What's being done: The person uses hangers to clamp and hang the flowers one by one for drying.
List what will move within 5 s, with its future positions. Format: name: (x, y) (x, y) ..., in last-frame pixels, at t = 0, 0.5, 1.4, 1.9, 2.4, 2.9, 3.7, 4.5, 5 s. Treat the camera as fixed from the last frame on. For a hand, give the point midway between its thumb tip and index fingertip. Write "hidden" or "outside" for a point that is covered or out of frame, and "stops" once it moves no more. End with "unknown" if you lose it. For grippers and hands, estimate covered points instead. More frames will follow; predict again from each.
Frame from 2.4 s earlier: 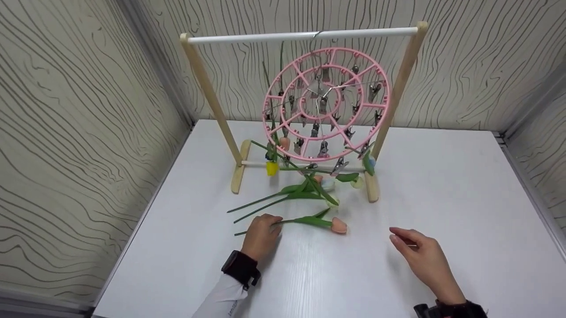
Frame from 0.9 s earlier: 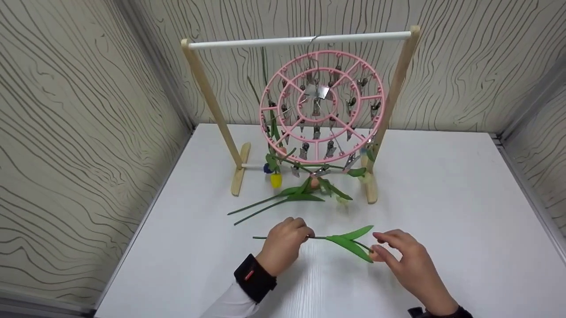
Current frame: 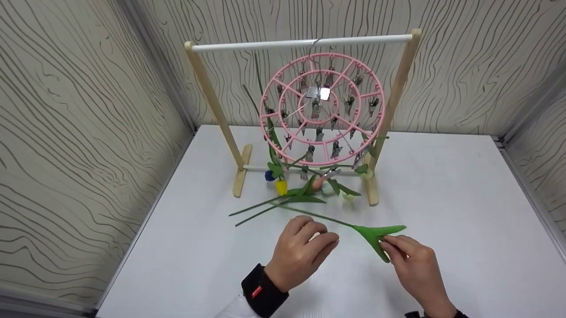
peach artificial tulip: (347, 224) (343, 230) (334, 232) (334, 232) (329, 235) (329, 237) (327, 238) stops
left hand: (342, 244) (336, 232) (339, 235) (338, 236) (334, 237) (333, 239) (329, 239) (329, 238) (325, 236)
right hand: (388, 250) (381, 258) (392, 138) (385, 136) (393, 131) (384, 150) (388, 122) (366, 139) (330, 151)

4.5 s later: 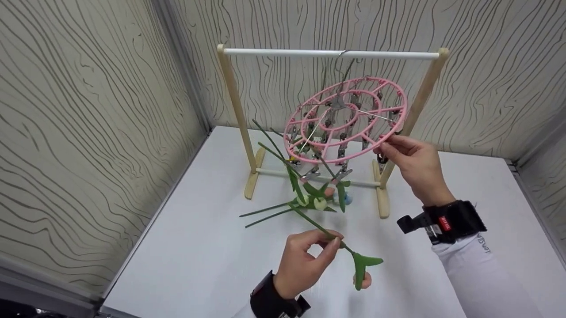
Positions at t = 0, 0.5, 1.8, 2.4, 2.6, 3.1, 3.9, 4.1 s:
peach artificial tulip: (345, 245) (342, 243) (328, 174) (337, 174) (339, 174) (348, 173) stops
left hand: (348, 246) (344, 244) (337, 181) (344, 182) (346, 181) (350, 176) (346, 170) (345, 170)
right hand: (386, 151) (350, 161) (363, 144) (365, 148) (369, 154) (374, 168) (367, 171) (365, 171)

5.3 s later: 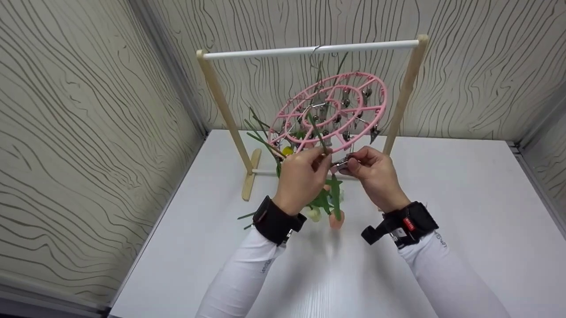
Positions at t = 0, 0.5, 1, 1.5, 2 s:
peach artificial tulip: (331, 166) (333, 162) (336, 164) (350, 158) (366, 153)
left hand: (338, 163) (341, 161) (339, 168) (343, 173) (346, 181)
right hand: (353, 168) (352, 167) (360, 162) (383, 159) (392, 159)

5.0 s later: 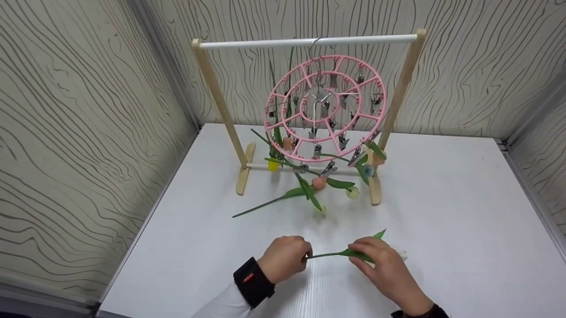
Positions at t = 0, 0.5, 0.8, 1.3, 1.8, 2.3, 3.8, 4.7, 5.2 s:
light blue artificial tulip: (336, 254) (345, 260) (359, 254) (392, 235) (393, 232) (392, 231) (397, 214) stops
left hand: (311, 264) (325, 266) (344, 258) (364, 189) (352, 168) (329, 168) (272, 133) (269, 125) (267, 126)
right hand: (356, 260) (359, 270) (375, 266) (409, 253) (408, 250) (406, 248) (405, 232) stops

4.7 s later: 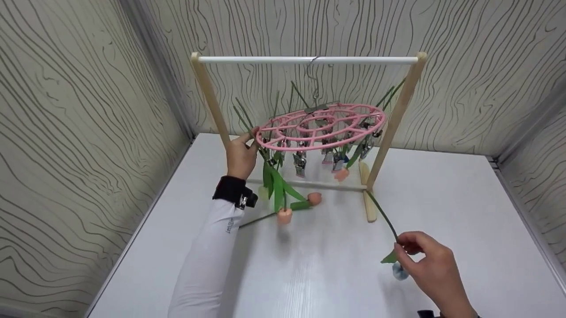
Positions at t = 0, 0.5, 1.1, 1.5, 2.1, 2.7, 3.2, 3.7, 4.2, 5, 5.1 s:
light blue artificial tulip: (394, 235) (394, 236) (387, 236) (387, 236) (394, 236) (396, 225) (384, 207) (366, 190) (356, 186) stops
left hand: (267, 140) (266, 142) (251, 172) (328, 175) (366, 162) (372, 167) (362, 173) (350, 178) (346, 179) (342, 180) (342, 180)
right hand: (402, 251) (402, 252) (395, 251) (395, 251) (400, 252) (399, 240) (384, 222) (365, 206) (359, 199) (356, 195) (356, 195)

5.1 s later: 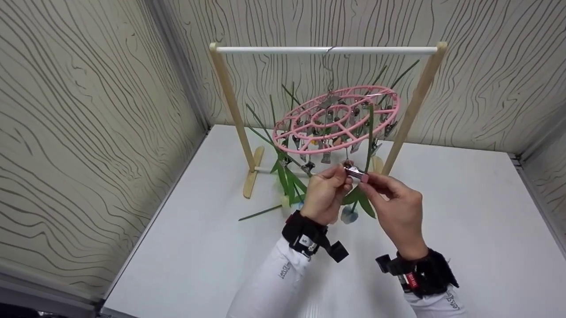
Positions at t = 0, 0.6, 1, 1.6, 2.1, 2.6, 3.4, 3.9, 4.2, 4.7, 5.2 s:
light blue artificial tulip: (365, 177) (364, 171) (362, 171) (369, 170) (377, 170) (380, 164) (371, 159) stops
peach artificial tulip: (278, 208) (278, 208) (278, 208) (278, 208) (278, 208) (278, 208) (278, 208) (278, 208) (278, 208) (278, 208) (291, 205)
left hand: (354, 173) (353, 170) (354, 170) (357, 168) (374, 168) (370, 159) (357, 165) (336, 219) (285, 217) (265, 218) (263, 228)
right hand: (368, 188) (381, 197) (393, 211) (396, 217) (401, 219) (402, 220) (405, 224) (406, 225) (405, 226) (406, 230) (405, 232)

